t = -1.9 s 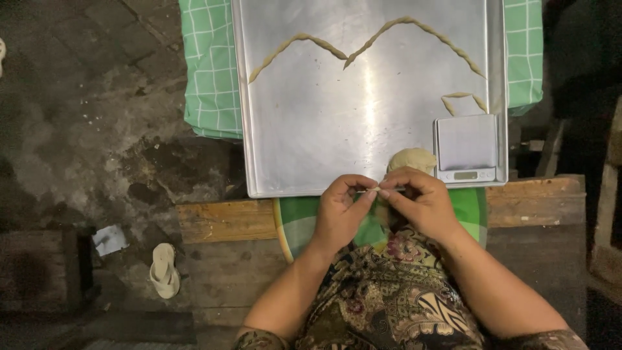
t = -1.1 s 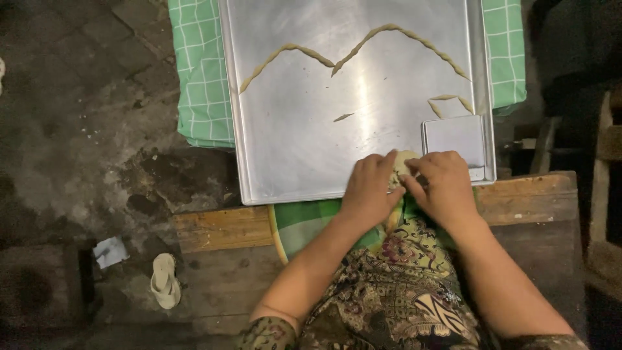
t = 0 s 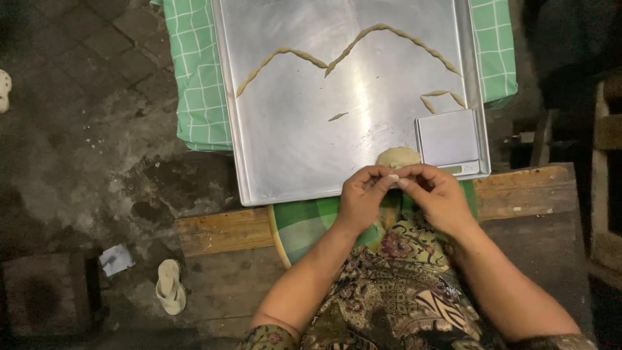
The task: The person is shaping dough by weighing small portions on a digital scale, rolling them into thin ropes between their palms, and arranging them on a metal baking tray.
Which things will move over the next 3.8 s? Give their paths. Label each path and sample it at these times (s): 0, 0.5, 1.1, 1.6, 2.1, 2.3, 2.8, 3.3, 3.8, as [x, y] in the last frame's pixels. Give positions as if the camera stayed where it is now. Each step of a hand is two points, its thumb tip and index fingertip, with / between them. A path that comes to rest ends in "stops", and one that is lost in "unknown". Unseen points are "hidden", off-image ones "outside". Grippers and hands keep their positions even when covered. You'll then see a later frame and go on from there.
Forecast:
small tapered dough strand: [394, 178] [391, 183] [419, 165] [351, 197] hidden hidden hidden [330, 185] hidden
left hand: [394, 177]/[393, 174] [387, 185]/[387, 186] [399, 178]/[396, 182] [308, 165]/[364, 132] [245, 247]/[255, 177] [268, 284]/[271, 196] [283, 254]/[278, 171] [279, 175]/[330, 136] [305, 166]/[353, 150]
right hand: [399, 182]/[396, 172] [394, 184]/[396, 184] [419, 167]/[420, 161] [410, 184]/[397, 155] [308, 301]/[324, 192] [337, 317]/[336, 189] [300, 151]/[347, 104] [433, 125]/[410, 63] [322, 280]/[282, 195]

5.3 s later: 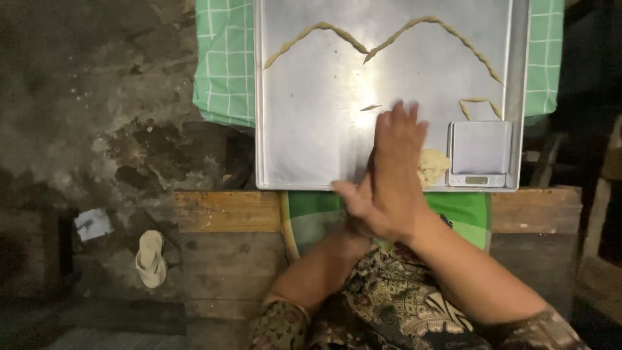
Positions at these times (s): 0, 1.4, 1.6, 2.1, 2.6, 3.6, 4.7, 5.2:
small tapered dough strand: hidden hidden [370, 191] [366, 183] [363, 176] hidden [378, 158] [421, 79]
left hand: [328, 182]/[378, 121] [322, 169]/[375, 130] [310, 159]/[377, 127] [336, 194]/[372, 129] [305, 149]/[368, 112] [304, 182]/[350, 118] [316, 162]/[378, 119] [334, 155]/[344, 134]
right hand: [374, 191]/[389, 116] [358, 192]/[374, 127] [453, 145]/[430, 72] [365, 155]/[400, 99] [445, 140]/[439, 82] [340, 189]/[353, 149] [380, 172]/[383, 155] [421, 91]/[422, 83]

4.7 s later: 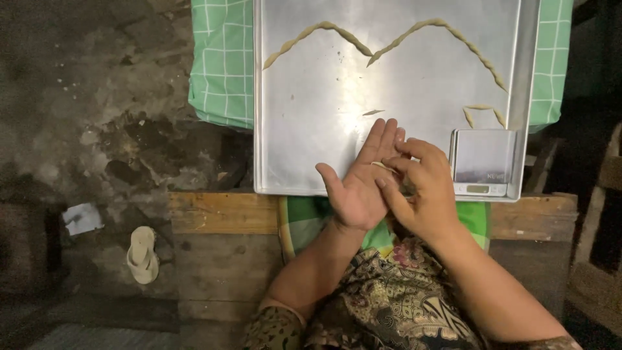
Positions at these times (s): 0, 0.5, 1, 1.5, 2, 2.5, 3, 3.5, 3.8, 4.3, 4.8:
small tapered dough strand: [373, 113] [373, 113] hidden hidden hidden [380, 163] [384, 130] [385, 121] [418, 74] [412, 115] [403, 168]
small tapered dough strand: [382, 166] [426, 83] [424, 71] [424, 71] [424, 71] [424, 71] [424, 71] [424, 71] [421, 73] [416, 76] hidden
left hand: [317, 168]/[381, 124] [335, 158]/[344, 137] [304, 153]/[320, 136] [317, 252]/[341, 148] [309, 188]/[356, 122] [310, 158]/[374, 116] [329, 147]/[365, 106] [352, 140]/[365, 107] [358, 140]/[371, 114] [364, 138]/[376, 120] [397, 170]/[399, 162]
right hand: [382, 180]/[386, 163] [425, 94]/[426, 86] [359, 144]/[360, 147] [357, 223]/[391, 96] [410, 113]/[429, 56] [408, 158]/[419, 132] [382, 148]/[385, 136] [394, 122]/[392, 117] [421, 80]/[421, 70] [422, 88]/[420, 89] [408, 173]/[408, 166]

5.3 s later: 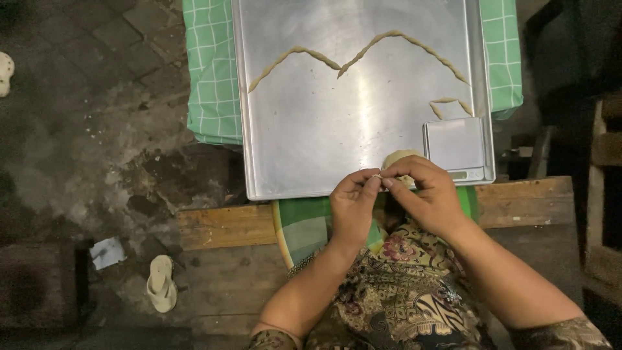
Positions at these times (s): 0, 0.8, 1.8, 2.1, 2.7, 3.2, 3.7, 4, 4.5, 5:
small tapered dough strand: [379, 176] [387, 185] [390, 188] [389, 191] [390, 191] [387, 193] [387, 193] [387, 194] [397, 197] [394, 196]
left hand: [378, 179]/[379, 172] [382, 185]/[382, 178] [385, 190]/[386, 184] [381, 191]/[381, 185] [379, 188]/[380, 183] [381, 192]/[382, 185] [383, 195]/[386, 185] [379, 195]/[383, 185] [384, 198]/[390, 190] [382, 200]/[384, 194]
right hand: [385, 180]/[382, 177] [390, 188]/[390, 180] [397, 191]/[394, 185] [398, 187]/[390, 184] [385, 196]/[387, 188] [392, 195]/[391, 189] [391, 199]/[393, 193] [388, 201]/[390, 194] [393, 205]/[396, 193] [391, 204]/[393, 190]

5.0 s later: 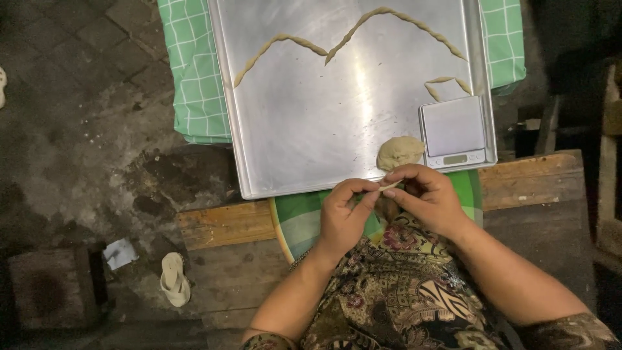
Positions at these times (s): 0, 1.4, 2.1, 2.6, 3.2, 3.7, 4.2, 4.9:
right hand: [385, 194]/[388, 180] [390, 195]/[390, 189] [388, 196]/[384, 189] [391, 196]/[386, 190] [385, 203]/[384, 193] [390, 195]/[389, 194] [393, 191]/[387, 195] [396, 191]/[388, 188]

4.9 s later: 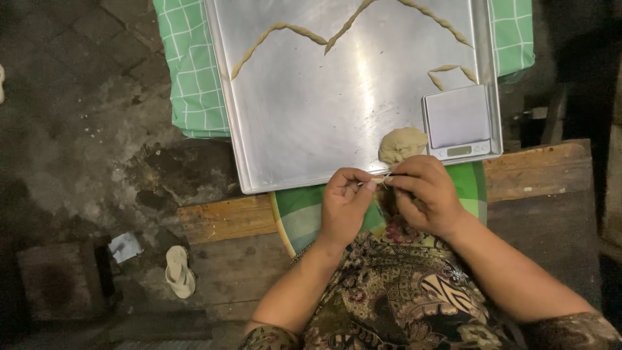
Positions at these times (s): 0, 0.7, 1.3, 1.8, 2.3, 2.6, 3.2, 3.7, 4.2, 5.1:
small tapered dough strand: [379, 180] [377, 182] [382, 183] [385, 184] [384, 184] [383, 185] [385, 192] [382, 189] [380, 186] [354, 191]
left hand: [372, 182]/[368, 181] [377, 183]/[373, 180] [376, 184]/[374, 181] [378, 186]/[377, 180] [377, 187]/[374, 181] [377, 188]/[374, 181] [378, 193]/[373, 184] [377, 192]/[372, 182] [374, 190]/[369, 181] [308, 165]/[361, 133]
right hand: [397, 186]/[389, 182] [380, 188]/[381, 179] [391, 182]/[386, 180] [398, 180]/[394, 174] [394, 191]/[395, 181] [396, 187]/[395, 183] [409, 215]/[398, 186] [393, 193]/[394, 189] [397, 195]/[392, 178] [357, 194]/[359, 179]

